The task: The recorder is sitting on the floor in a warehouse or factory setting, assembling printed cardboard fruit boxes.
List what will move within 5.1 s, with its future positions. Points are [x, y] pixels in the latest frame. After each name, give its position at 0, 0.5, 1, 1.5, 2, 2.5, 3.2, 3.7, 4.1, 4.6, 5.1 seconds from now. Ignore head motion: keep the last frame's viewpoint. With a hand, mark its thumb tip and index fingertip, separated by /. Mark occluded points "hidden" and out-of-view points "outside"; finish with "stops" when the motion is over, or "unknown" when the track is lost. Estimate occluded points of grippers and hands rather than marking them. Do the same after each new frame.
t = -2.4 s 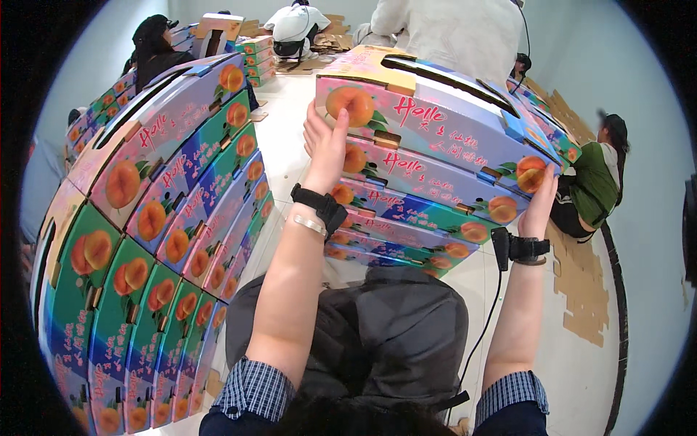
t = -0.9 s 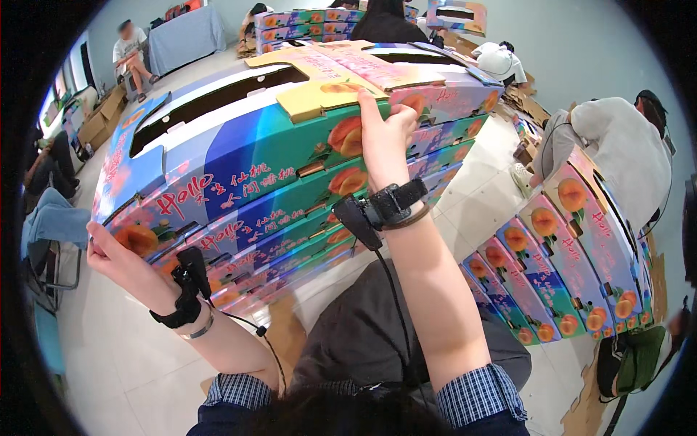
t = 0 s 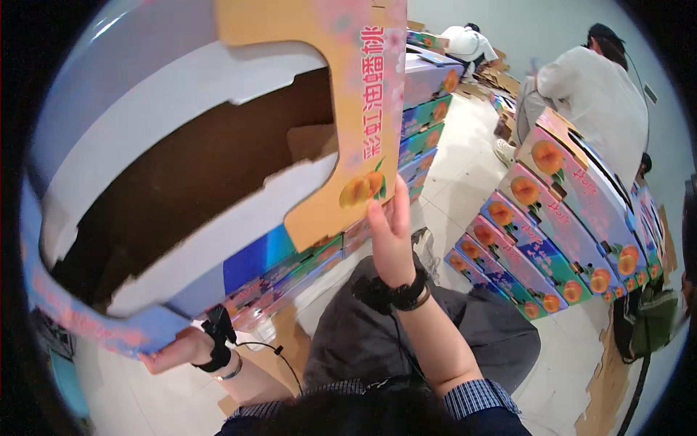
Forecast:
colorful printed peach box: [207, 174] [396, 213] [534, 341] [553, 433] outside outside outside outside stops
colorful printed peach box: [278, 272] [278, 272] [278, 272] [278, 272] [278, 272] [278, 272] [278, 272] [278, 272] [278, 272] [223, 207] [218, 202]
left hand: [136, 356]/[125, 322] [228, 311]/[168, 309] unknown
right hand: [369, 202]/[382, 166] [513, 319]/[540, 288] outside outside outside outside outside [516, 336]/[517, 329] [350, 183]/[354, 176] [314, 152]/[350, 165] [336, 174]/[351, 171]

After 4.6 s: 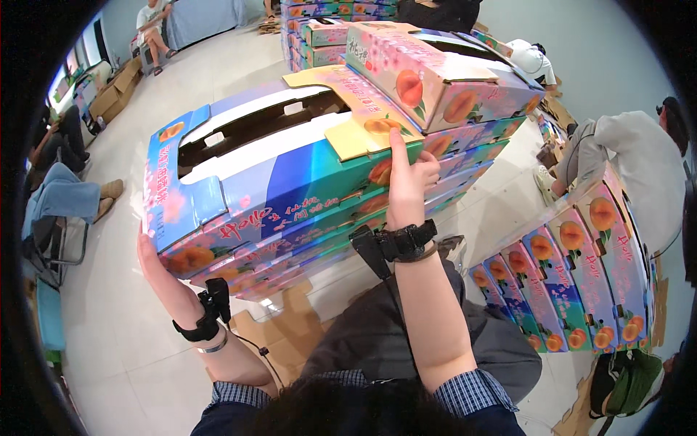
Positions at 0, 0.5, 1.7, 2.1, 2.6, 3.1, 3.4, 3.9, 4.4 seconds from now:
colorful printed peach box: [278, 169] [275, 161] [579, 340] outside outside outside outside outside outside
left hand: [144, 239]/[155, 217] [153, 280]/[149, 243] [427, 291]/[433, 242] [560, 397]/[573, 386] outside outside/[513, 435] outside/[512, 435] outside/[507, 435] [540, 388]/[552, 381]
right hand: [394, 135]/[421, 158] [415, 166]/[423, 165] outside outside outside outside outside outside outside

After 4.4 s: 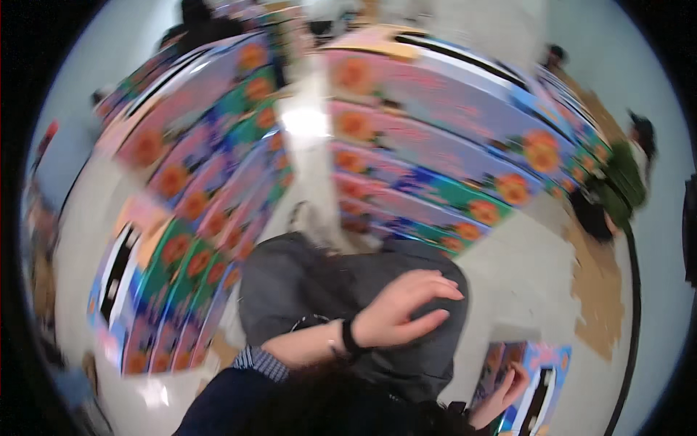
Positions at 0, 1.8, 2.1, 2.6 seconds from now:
colorful printed peach box: [139, 289] [135, 297] [134, 288] [300, 216]
left hand: [439, 316]/[452, 298] [159, 394]/[155, 383] [154, 323]/[152, 307] [199, 319]/[220, 297]
right hand: [509, 374]/[512, 370] [198, 250]/[202, 232] [212, 271]/[215, 234] [432, 305]/[454, 278]

